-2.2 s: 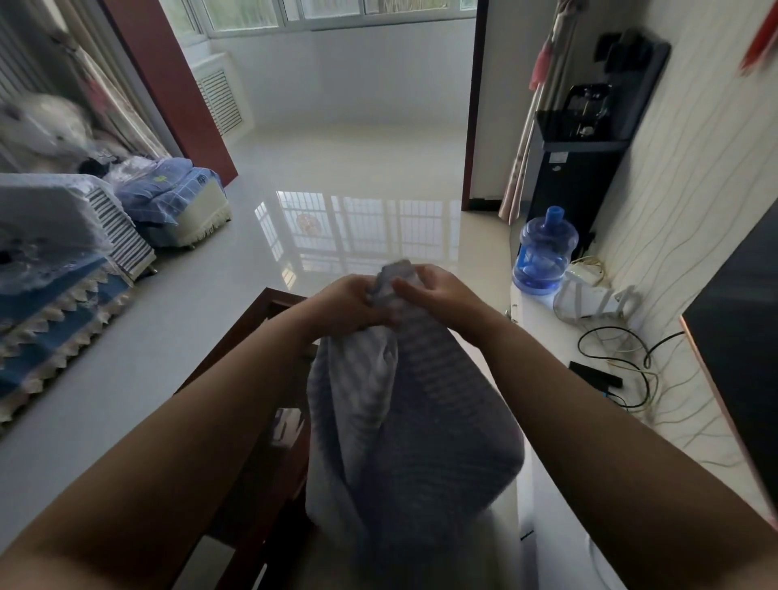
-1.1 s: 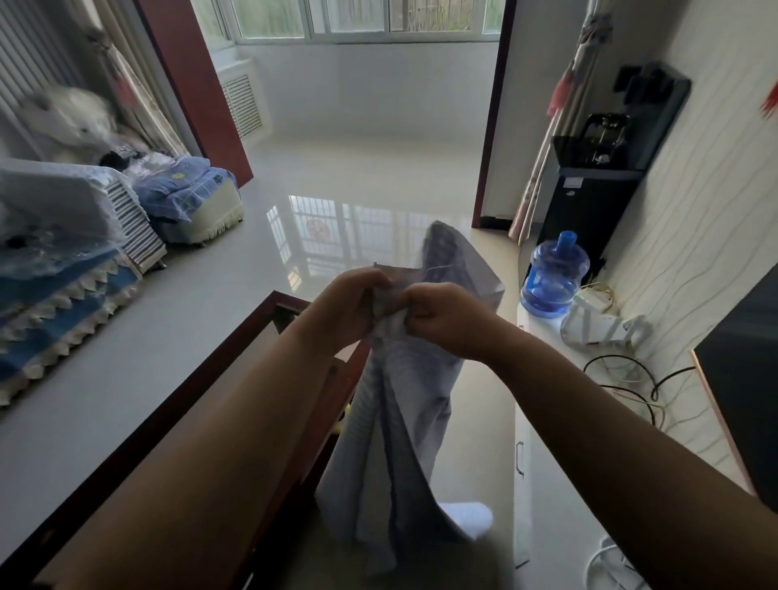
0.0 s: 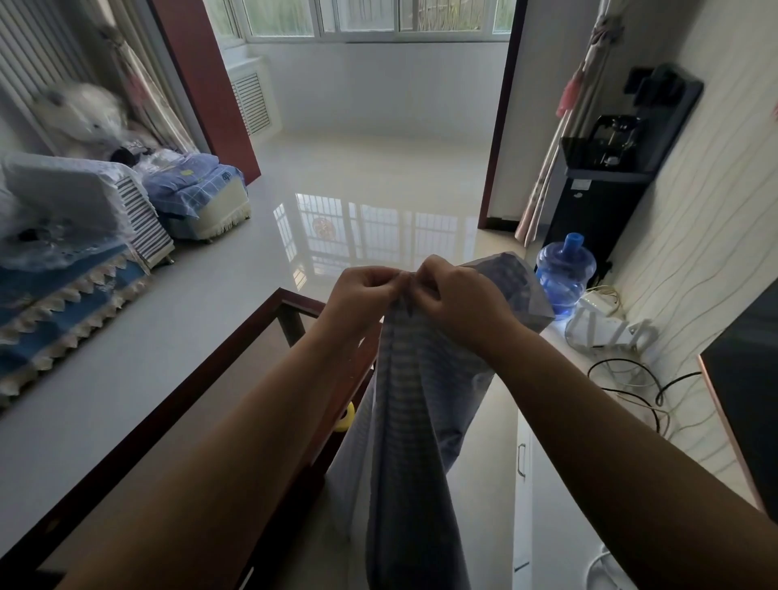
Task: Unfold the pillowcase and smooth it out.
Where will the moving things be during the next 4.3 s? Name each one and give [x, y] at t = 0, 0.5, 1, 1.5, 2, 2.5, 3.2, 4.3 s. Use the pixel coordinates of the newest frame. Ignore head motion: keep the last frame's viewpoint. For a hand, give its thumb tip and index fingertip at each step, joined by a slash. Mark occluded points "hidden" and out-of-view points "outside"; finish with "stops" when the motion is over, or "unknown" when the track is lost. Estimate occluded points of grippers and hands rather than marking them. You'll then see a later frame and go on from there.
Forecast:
blue and white checked pillowcase: [416, 408] [410, 356] [408, 334] [403, 365] [405, 359] [394, 370] [394, 373] [424, 325]
left hand: [406, 273]/[420, 279] [360, 205]/[378, 207] [330, 195]/[348, 181] [307, 222]/[317, 207] [270, 228]/[280, 213] [259, 229]/[268, 211] [257, 219]/[275, 201] [243, 143]/[252, 143]
right hand: [405, 282]/[416, 282] [469, 339]/[464, 321] [519, 331]/[515, 324] [500, 425]/[503, 415] [530, 341]/[526, 338] [520, 343]/[508, 335] [552, 271]/[556, 271] [501, 193]/[504, 207]

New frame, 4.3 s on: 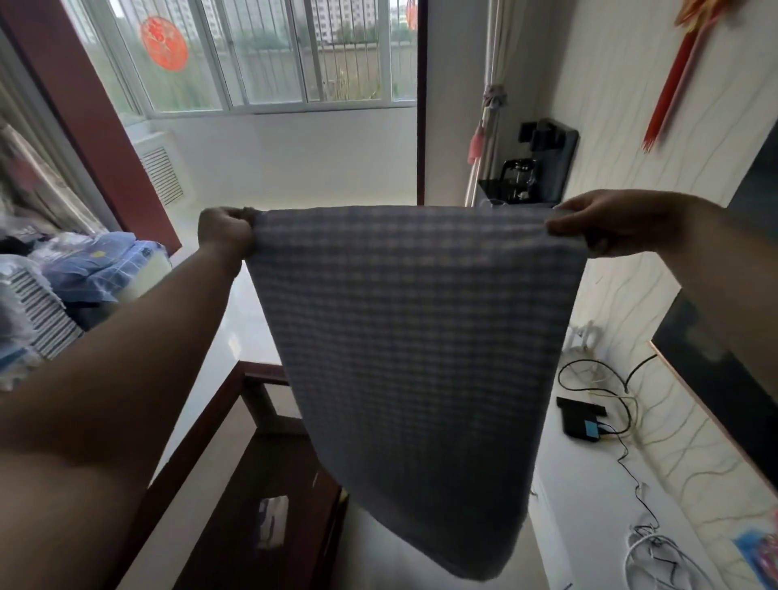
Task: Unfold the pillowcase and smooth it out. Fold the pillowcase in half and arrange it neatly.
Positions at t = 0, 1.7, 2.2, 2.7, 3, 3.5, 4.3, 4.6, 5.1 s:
blue and white checked pillowcase: [419, 365] [347, 293] [232, 436] [214, 567] [214, 567] [214, 567] [239, 521] [235, 514] [229, 525]
left hand: [252, 215]/[258, 214] [220, 231]/[228, 222] unknown
right hand: [548, 230]/[533, 241] [414, 245]/[415, 249] [273, 438]/[286, 433] outside [218, 556]/[226, 565] [313, 436]/[309, 446] [340, 366]/[340, 371] [340, 366]/[345, 375] [320, 377]/[318, 381]

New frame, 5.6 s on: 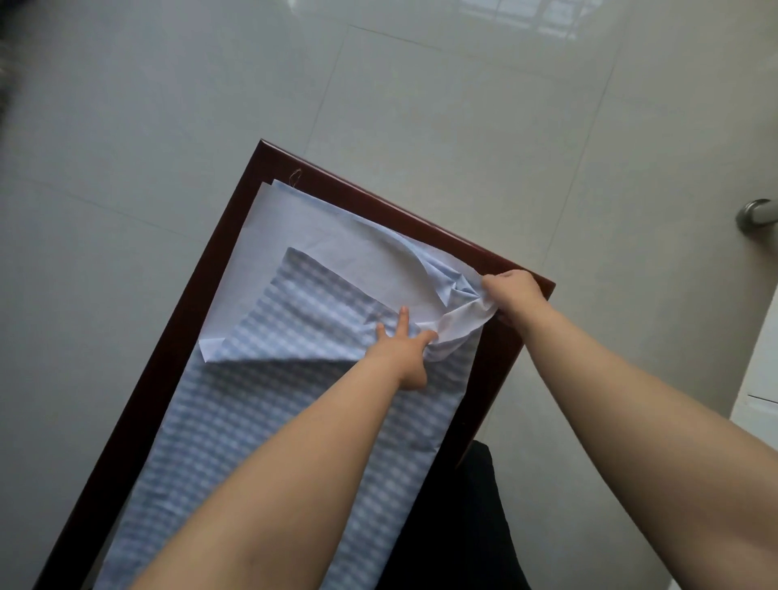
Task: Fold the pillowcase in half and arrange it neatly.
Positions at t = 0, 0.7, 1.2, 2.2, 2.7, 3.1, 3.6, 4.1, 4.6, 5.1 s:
blue and white checked pillowcase: [274, 408] [276, 411] [272, 412] [267, 416] [270, 409] [272, 410] [280, 415] [331, 414] [325, 415] [325, 424]
left hand: [401, 367]/[435, 333] [406, 358]/[431, 337] [407, 357]/[432, 341] [400, 364]/[428, 333] [401, 361]/[429, 334] [419, 358]/[426, 339] [413, 332]/[412, 338] [345, 244]/[328, 240] [297, 285]/[251, 262] [326, 330]/[293, 311]
right hand: [490, 288]/[488, 296] [448, 314]/[479, 306] [441, 317]/[444, 307] [429, 306]/[438, 302] [429, 281]/[441, 267] [464, 265]/[479, 270] [438, 321]/[448, 306] [469, 277]/[502, 281] [461, 268]/[469, 258] [466, 267]/[474, 252]

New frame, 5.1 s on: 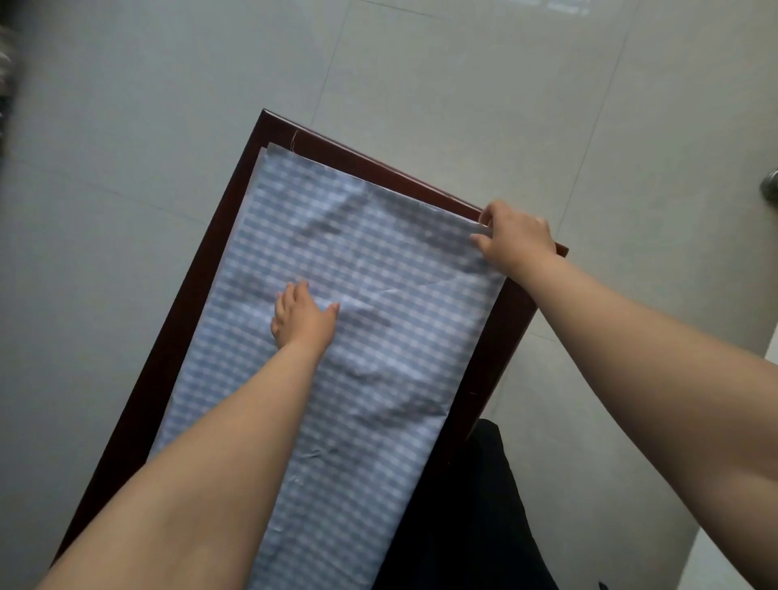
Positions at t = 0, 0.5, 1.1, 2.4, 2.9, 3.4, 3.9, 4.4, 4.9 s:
blue and white checked pillowcase: [334, 395] [310, 418] [286, 489] outside outside hidden hidden hidden hidden
left hand: [334, 299]/[300, 281] [335, 377]/[303, 362] [222, 548]/[186, 529] [155, 583]/[158, 559] unknown
right hand: [476, 230]/[484, 215] [475, 252]/[511, 213] outside/[369, 575] outside unknown

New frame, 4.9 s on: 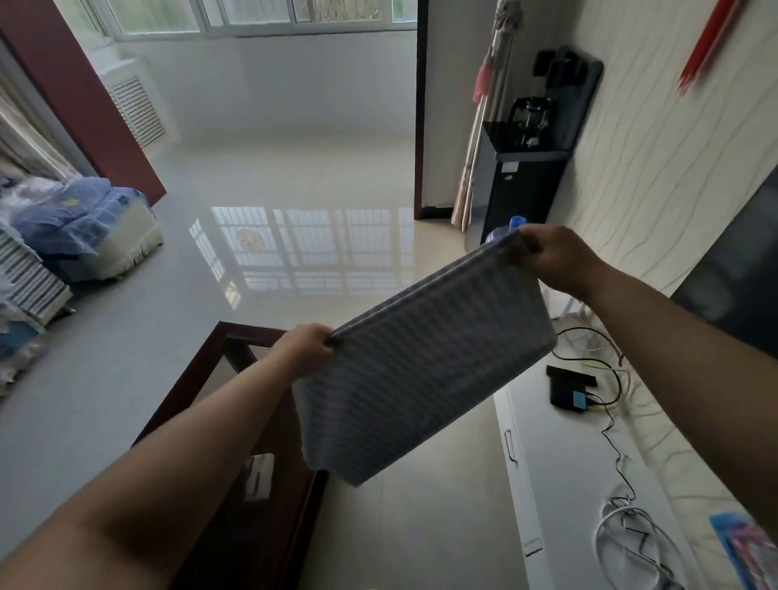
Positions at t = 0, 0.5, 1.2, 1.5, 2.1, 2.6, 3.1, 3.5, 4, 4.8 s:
blue and white checked pillowcase: [425, 359] [382, 365] [380, 368] [408, 357] [428, 375] [450, 414] [485, 428] [550, 468] [568, 445] [554, 427]
left hand: [338, 347]/[337, 356] [345, 296]/[347, 306] [361, 289]/[386, 289] [397, 278]/[403, 278] [363, 274]/[382, 272] [351, 338]/[357, 347] [411, 350]/[422, 360] [479, 369]/[479, 376] [542, 367]/[534, 375] [498, 441]/[506, 449]
right hand: [502, 255]/[504, 257] [486, 385]/[483, 379] [445, 399]/[422, 370] [398, 349]/[444, 328] [515, 310]/[505, 315] [516, 356]/[500, 322] [563, 395]/[564, 396] [617, 414]/[624, 422] [632, 392]/[647, 398] [583, 459]/[613, 466]

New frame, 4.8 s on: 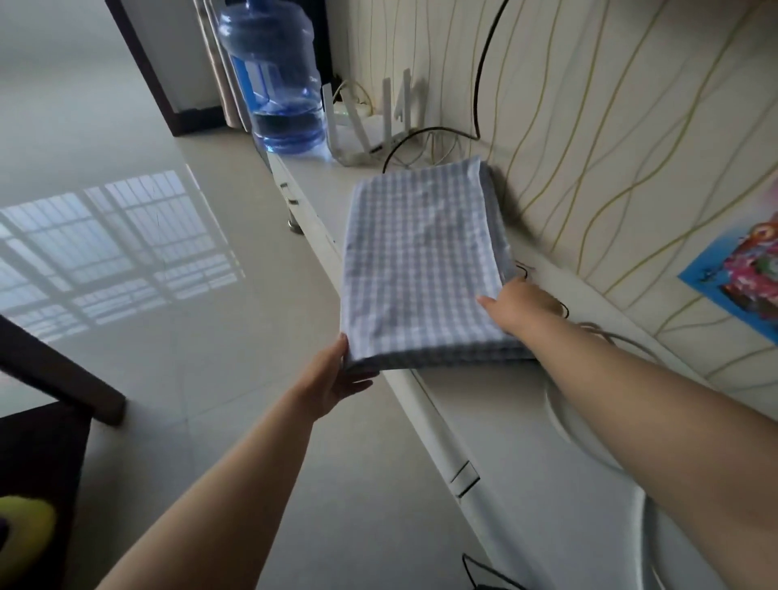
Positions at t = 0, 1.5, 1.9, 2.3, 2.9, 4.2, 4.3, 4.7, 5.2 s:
blue and white checked pillowcase: [425, 268] [443, 324] [448, 326] [452, 294] [457, 308] [456, 316] [457, 326] [453, 321] [457, 310]
left hand: [344, 333]/[365, 342] [375, 375]/[362, 388] [357, 418]/[388, 366] [376, 321]/[365, 330] [363, 314]/[352, 337] [348, 344]/[379, 329] [347, 367]/[383, 340] [385, 342]/[382, 369] [379, 302]/[376, 308]
right hand: [483, 291]/[525, 282] [463, 382]/[466, 334] [502, 367]/[488, 338] [547, 351]/[534, 334] [546, 319]/[556, 331] [516, 360]/[476, 327] [528, 359]/[505, 348] [490, 279]/[495, 250] [452, 353]/[468, 297]

